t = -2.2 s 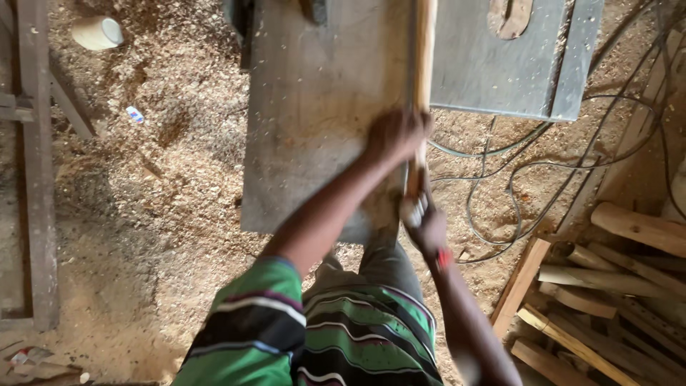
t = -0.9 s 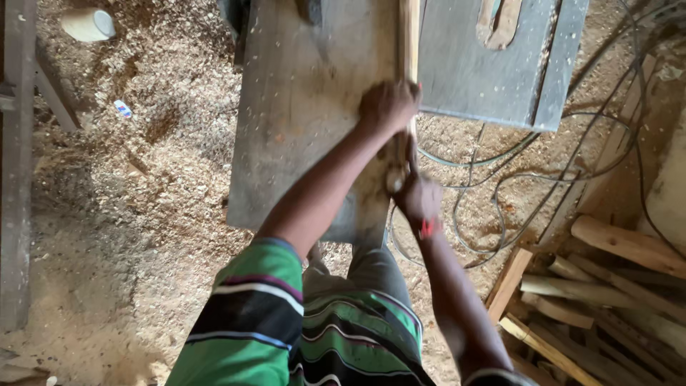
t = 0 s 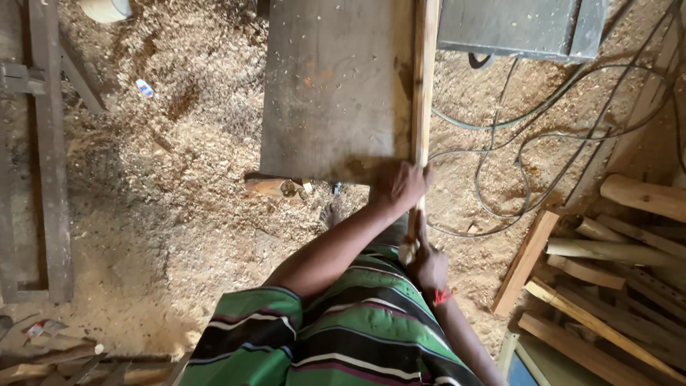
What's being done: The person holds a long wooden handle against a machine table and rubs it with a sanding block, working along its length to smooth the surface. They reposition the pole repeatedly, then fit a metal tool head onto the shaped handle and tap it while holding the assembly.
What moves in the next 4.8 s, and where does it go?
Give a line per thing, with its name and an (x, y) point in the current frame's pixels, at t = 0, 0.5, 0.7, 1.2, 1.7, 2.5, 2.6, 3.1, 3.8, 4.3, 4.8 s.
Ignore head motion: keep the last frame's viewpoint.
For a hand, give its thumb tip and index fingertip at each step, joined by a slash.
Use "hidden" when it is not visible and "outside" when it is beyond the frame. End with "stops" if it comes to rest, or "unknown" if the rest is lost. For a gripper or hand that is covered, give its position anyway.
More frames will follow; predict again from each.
long wooden handle: (424, 96) outside outside (430, 91) (432, 12) (426, 82) (426, 89) outside (423, 94) outside (419, 69)
left hand: (430, 165)/(417, 181) (445, 3)/(425, 31) outside (439, 152)/(420, 168) (437, 64)/(421, 77) (430, 163)/(414, 178) (428, 186)/(411, 202) outside/(423, 21) (431, 175)/(413, 196) outside (431, 130)/(411, 149)
right hand: (402, 254)/(426, 215) (416, 88)/(437, 60) (415, 57)/(438, 11) (412, 228)/(425, 203) (411, 146)/(435, 112) (410, 239)/(419, 219) (412, 257)/(418, 234) (410, 86)/(432, 52) (403, 261)/(415, 232) (412, 64)/(435, 18) (406, 218)/(420, 182)

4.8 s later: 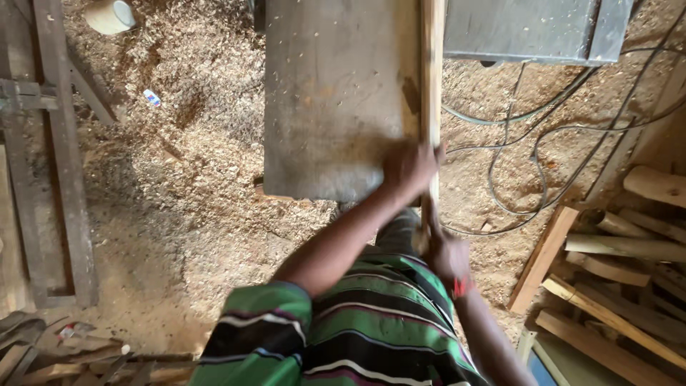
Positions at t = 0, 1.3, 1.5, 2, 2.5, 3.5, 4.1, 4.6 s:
long wooden handle: (432, 80) (439, 101) (445, 73) outside (435, 106) (436, 69) (444, 21) (439, 34)
left hand: (446, 143)/(425, 163) (448, 190)/(428, 212) (454, 144)/(435, 156) outside (443, 200)/(422, 224) (448, 120)/(428, 142) (442, 76)/(436, 67) (451, 63)/(433, 84)
right hand: (422, 235)/(435, 199) (428, 268)/(442, 236) (432, 227)/(455, 196) (422, 60)/(444, 7) (420, 276)/(436, 246) (418, 207)/(436, 166) (421, 160)/(448, 123) (418, 160)/(443, 117)

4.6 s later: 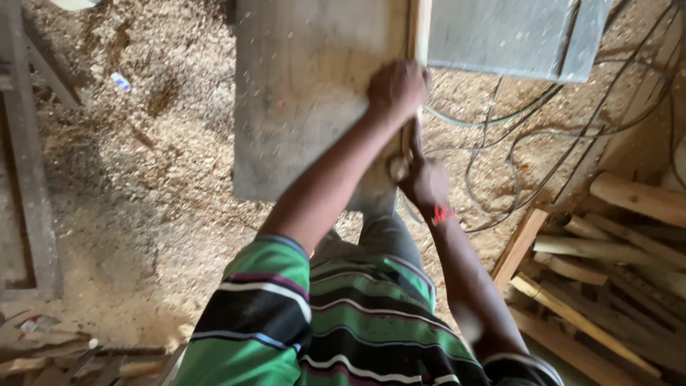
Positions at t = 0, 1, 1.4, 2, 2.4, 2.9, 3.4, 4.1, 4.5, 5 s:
long wooden handle: (419, 38) outside (407, 80) outside (413, 39) (421, 55) (424, 16) (426, 20) (421, 31) (422, 98)
left hand: (430, 68)/(412, 87) outside (418, 141)/(401, 155) (423, 2)/(409, 18) (425, 78)/(403, 93) (424, 122)/(410, 141) (434, 30)/(414, 58) (437, 55)/(415, 80) (432, 55)/(414, 77) (426, 188)/(405, 206)
right hand: (395, 163)/(421, 121) (398, 66)/(425, 22) (386, 229)/(409, 199) (395, 93)/(425, 49) (389, 173)/(415, 127) (407, 201)/(429, 176) (407, 136)/(436, 92) (405, 140)/(432, 105) (398, 148)/(424, 108) (400, 266)/(423, 230)

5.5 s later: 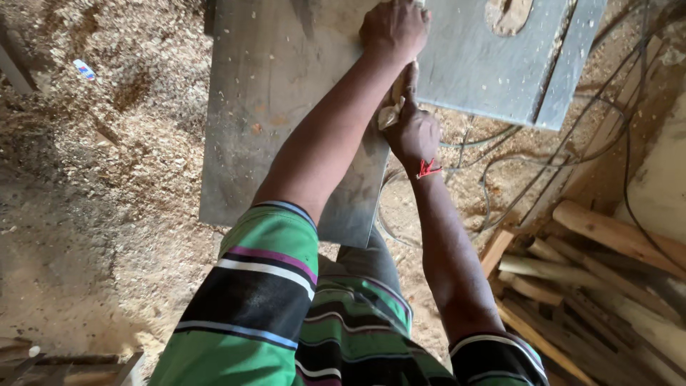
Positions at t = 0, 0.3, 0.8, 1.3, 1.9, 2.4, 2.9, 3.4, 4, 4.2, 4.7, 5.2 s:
long wooden handle: (416, 21) (405, 100) (415, 53) (414, 18) (396, 94) outside (388, 127) outside (391, 132) (399, 116) outside (386, 140)
left hand: (432, 2)/(408, 14) (410, 148)/(388, 167) (418, 103)/(399, 101) outside (399, 158)/(376, 173) (420, 41)/(396, 64) (395, 225)/(376, 240) (429, 9)/(406, 31) (392, 218)/(374, 236) (401, 195)/(375, 207) (426, 6)/(403, 20) (390, 227)/(369, 241)
right hand: (384, 110)/(420, 65) (372, 227)/(405, 198) (386, 182)/(411, 148) (382, 100)/(412, 51) (365, 260)/(395, 226) (378, 135)/(409, 87) (369, 286)/(383, 259) (396, 112)/(423, 61) (361, 282)/(385, 254) (369, 267)/(398, 237) (388, 92)/(419, 46) (355, 299)/(379, 264)

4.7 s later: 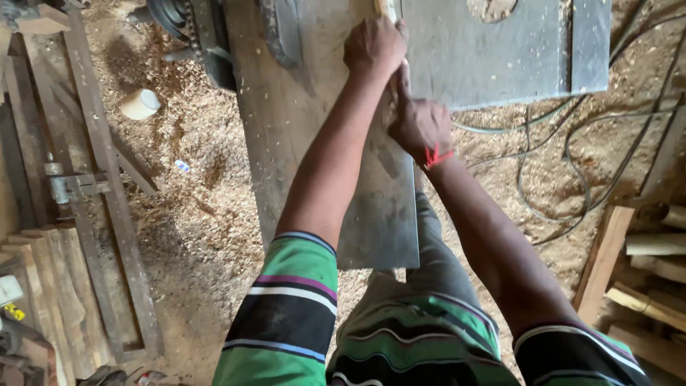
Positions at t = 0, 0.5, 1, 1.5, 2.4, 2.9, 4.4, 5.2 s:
long wooden handle: (386, 13) (406, 151) (385, 5) (413, 138) (393, 59) (431, 202) outside outside
left hand: (405, 18)/(390, 38) (435, 234)/(419, 253) (408, 28)/(392, 45) (441, 232)/(426, 242) (408, 40)/(388, 69) (449, 224)/(429, 242) outside outside
right hand: (394, 107)/(408, 56) (422, 314)/(434, 274) (391, 107)/(401, 60) (437, 295)/(446, 260) (402, 180)/(407, 140) (435, 339)/(468, 296) outside outside

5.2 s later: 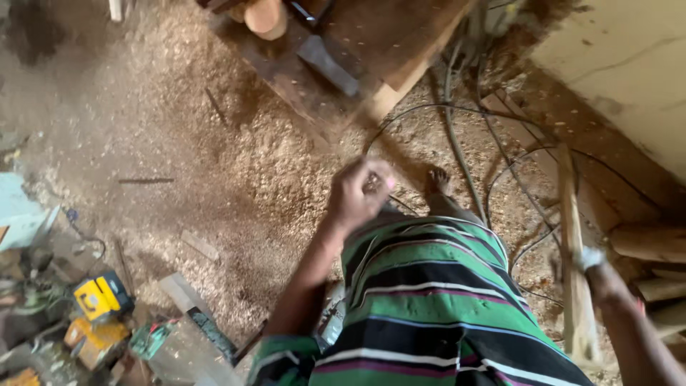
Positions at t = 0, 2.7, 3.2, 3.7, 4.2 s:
long wooden handle: (573, 257) (288, 205) (280, 185) (322, 172) (312, 145)
metal axe head: (327, 65) hidden hidden hidden (326, 101)
right hand: (564, 249)/(551, 250) (223, 239)/(238, 244) (230, 214)/(237, 208) (253, 211)/(266, 216) (237, 194)/(257, 190)

